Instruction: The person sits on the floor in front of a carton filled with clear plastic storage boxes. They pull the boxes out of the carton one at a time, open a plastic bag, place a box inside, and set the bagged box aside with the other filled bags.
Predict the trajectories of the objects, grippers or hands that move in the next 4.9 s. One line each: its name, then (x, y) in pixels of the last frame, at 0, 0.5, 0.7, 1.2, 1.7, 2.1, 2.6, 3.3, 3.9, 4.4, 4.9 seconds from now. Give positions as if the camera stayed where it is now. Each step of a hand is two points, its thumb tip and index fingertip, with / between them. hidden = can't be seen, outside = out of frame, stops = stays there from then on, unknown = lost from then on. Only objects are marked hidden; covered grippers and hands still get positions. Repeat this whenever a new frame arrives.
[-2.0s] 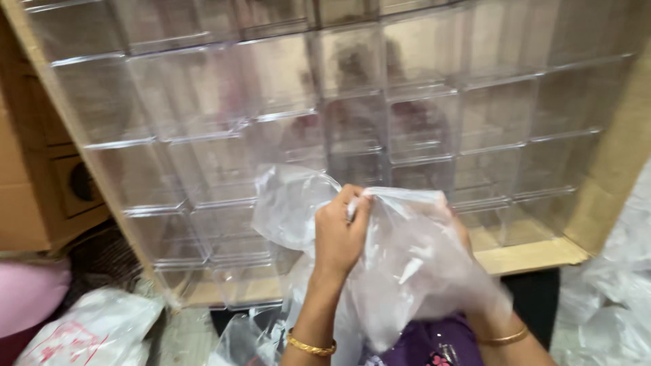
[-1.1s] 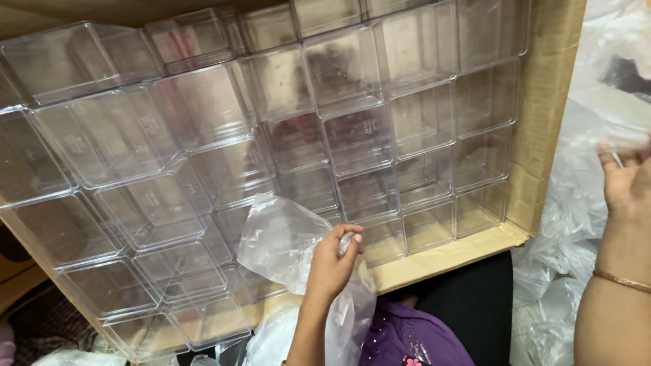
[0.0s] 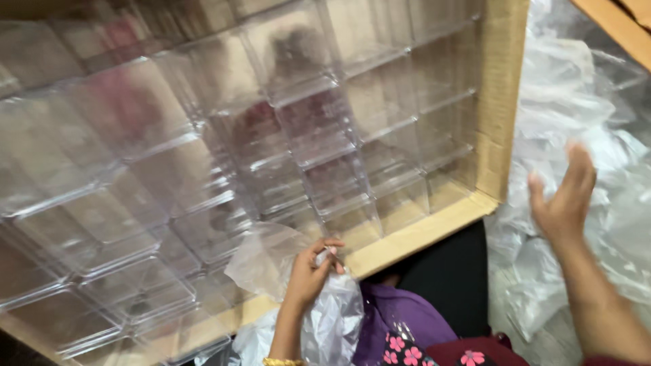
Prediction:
bunch of clear plastic bags: (300, 305) (384, 278) (411, 282) (482, 289) (480, 277) (480, 271) (395, 238) (78, 346) (179, 350) (204, 344) (228, 336)
left hand: (335, 251)/(342, 246) (498, 265)/(499, 236) (536, 277)/(512, 230) (520, 221)/(501, 203) (508, 210)/(490, 199) (521, 205)/(508, 190) (445, 226)/(450, 209) (172, 309)/(172, 293) (222, 227)/(244, 217) (232, 237)/(237, 227) (260, 250)/(254, 253)
right hand: (532, 175)/(573, 145) (510, 281)/(545, 246) (516, 250)/(553, 216) (505, 190)/(556, 158) (511, 164)/(543, 140) (519, 176)/(565, 151) (460, 177)/(473, 155) (486, 156)/(470, 144) (449, 166)/(453, 159) (267, 255)/(272, 246) (288, 245)/(284, 239)

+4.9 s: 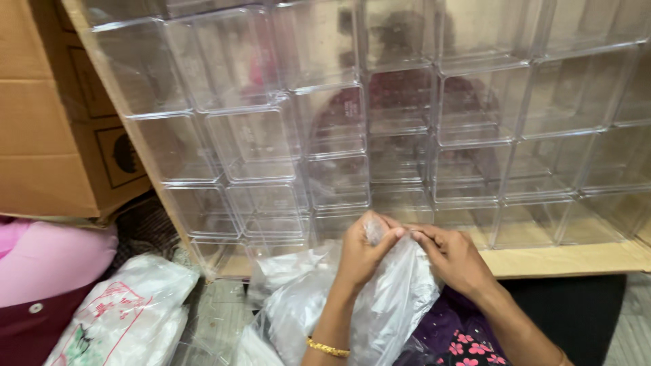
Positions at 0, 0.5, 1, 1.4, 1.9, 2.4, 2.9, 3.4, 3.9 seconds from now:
bunch of clear plastic bags: (341, 300) (308, 298) (270, 298) (272, 310) (275, 302) (295, 303) (307, 262) (356, 288) (353, 291)
clear plastic bag: hidden (403, 278) (393, 240) (362, 239) (391, 252) (437, 242) (399, 242) outside hidden
clear plastic storage box: (399, 211) (399, 211) (399, 211) (399, 211) (399, 211) (428, 256) (397, 248) outside hidden
left hand: (400, 233)/(390, 233) (400, 219)/(400, 221) (374, 227)/(370, 219) (361, 233)/(361, 210) (378, 248)/(379, 229) (378, 254)/(382, 262) (406, 183)/(399, 186) (414, 215)/(411, 199) (413, 212)/(410, 199)
right hand: (419, 238)/(412, 229) (439, 222)/(431, 214) (486, 211)/(478, 210) (431, 229)/(418, 196) (464, 242)/(459, 223) (460, 239)/(448, 237) (449, 186)/(417, 191) outside outside

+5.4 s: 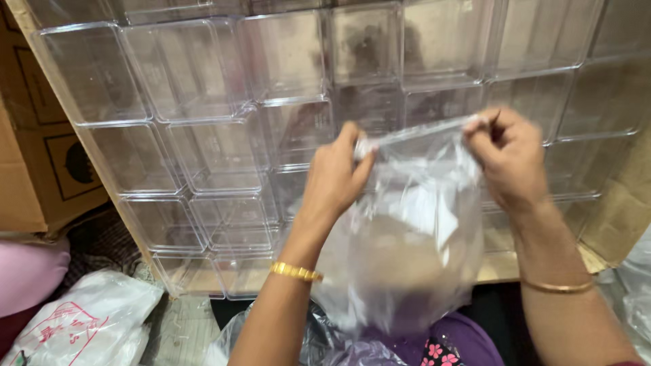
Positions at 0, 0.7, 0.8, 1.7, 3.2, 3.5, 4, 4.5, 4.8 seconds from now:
bunch of clear plastic bags: (336, 269) (298, 177) (305, 164) (350, 207) (363, 220) (344, 212) (314, 209) (307, 213) (337, 194)
clear plastic bag: (412, 224) (417, 73) (445, 92) (592, 202) hidden hidden hidden hidden hidden
clear plastic storage box: (446, 41) (454, 47) (461, 73) (561, 167) hidden hidden hidden hidden hidden
clear plastic bag: hidden hidden hidden hidden (476, 219) (423, 98) (416, 67) (452, 153) (462, 248)
clear plastic storage box: (442, 122) (442, 122) (442, 122) (442, 122) (442, 122) (442, 122) (448, 131) (451, 173) (470, 258)
left hand: (373, 154)/(361, 146) (395, 20)/(402, 8) (400, 36)/(410, 34) (472, 117)/(459, 105) (427, 113)/(411, 126) (417, 73)/(404, 75) (394, 127)/(394, 134) (407, 137)/(404, 149) (485, 133)/(463, 153)
right hand: (469, 132)/(470, 127) (523, 3)/outside (523, 21)/(513, 8) (616, 148)/(599, 133) (565, 130)/(559, 133) (509, 58)/(499, 48) (506, 109)/(496, 92) (472, 157)/(474, 149) (515, 211)/(482, 197)

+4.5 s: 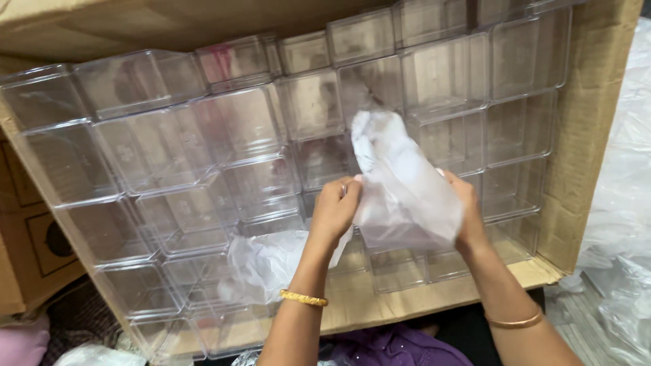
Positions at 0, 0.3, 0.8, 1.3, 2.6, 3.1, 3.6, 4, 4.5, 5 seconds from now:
bunch of clear plastic bags: (275, 264) (299, 243) (319, 247) (307, 233) (265, 281) (258, 290) (275, 294) (272, 288) (273, 292) hidden
clear plastic bag: (405, 188) (425, 281) outside hidden hidden hidden hidden hidden hidden hidden
clear plastic storage box: (405, 208) (430, 291) hidden hidden hidden hidden hidden hidden hidden hidden
clear plastic bag: hidden hidden hidden hidden (365, 231) (381, 269) (375, 309) (628, 117) hidden hidden
clear plastic storage box: (395, 232) (395, 232) (395, 232) (395, 232) (385, 222) (388, 264) (380, 315) (631, 128) hidden hidden
left hand: (361, 179)/(361, 190) (425, 169)/(412, 188) (421, 184)/(434, 188) (419, 174)/(439, 179) (352, 199)/(346, 192) (357, 234)/(363, 234) (388, 212)/(388, 224) (363, 216)/(372, 203) (342, 200)/(361, 189) (343, 213)/(355, 197)
right hand: (423, 190)/(426, 181) (466, 237)/(437, 227) outside/(649, 109) (530, 177)/(527, 135) (420, 217)/(410, 189) (425, 241)/(416, 236) (410, 279)/(378, 283) outside/(626, 129) (613, 101)/(606, 103) (375, 251)/(375, 241)

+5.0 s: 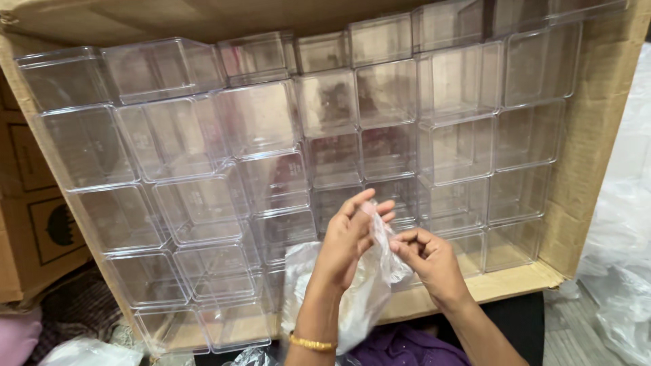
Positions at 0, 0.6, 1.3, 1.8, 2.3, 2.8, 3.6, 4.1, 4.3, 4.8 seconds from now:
clear plastic bag: (346, 285) (389, 301) (396, 312) (389, 272) (378, 239) (395, 210) hidden hidden hidden hidden
clear plastic storage box: (402, 266) (402, 266) (402, 266) (398, 273) (380, 203) (389, 189) hidden hidden hidden hidden
left hand: (366, 207)/(375, 193) (381, 242)/(390, 251) (383, 257)/(389, 276) (379, 262)/(372, 248) (345, 175)/(354, 175) (341, 151)/(343, 161) (377, 221)/(370, 182) stops
right hand: (392, 247)/(391, 238) (419, 238)/(410, 240) (436, 265)/(432, 285) (439, 273)/(429, 243) (421, 179)/(408, 173) (390, 178)/(387, 168) outside unknown

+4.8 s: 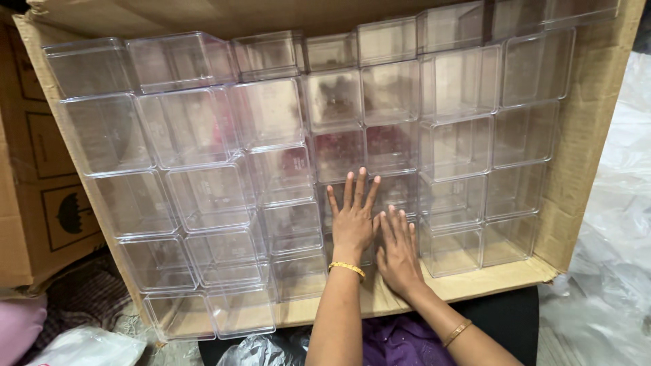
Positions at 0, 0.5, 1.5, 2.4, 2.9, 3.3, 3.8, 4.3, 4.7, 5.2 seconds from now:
crumpled clear plastic bags: (259, 354) (259, 354) (259, 354) (259, 354) (259, 354) outside (333, 201) (325, 202) (305, 175) (354, 187)
left hand: (380, 213)/(377, 177) (380, 214)/(376, 180) (379, 215)/(374, 184) (369, 222)/(378, 197) (357, 262)/(365, 258) (359, 354)/(359, 350) (341, 200)/(354, 202) (320, 185)/(339, 175) (336, 145)/(340, 136) (333, 175)/(340, 190)
right hand: (382, 250)/(384, 213) (381, 249)/(387, 212) (380, 253)/(385, 212) (382, 251)/(388, 210) (378, 248)/(389, 208) (380, 246)/(385, 210) (392, 159)/(366, 153) (361, 176)/(359, 173) (354, 161)/(353, 162) (397, 165)/(389, 175)

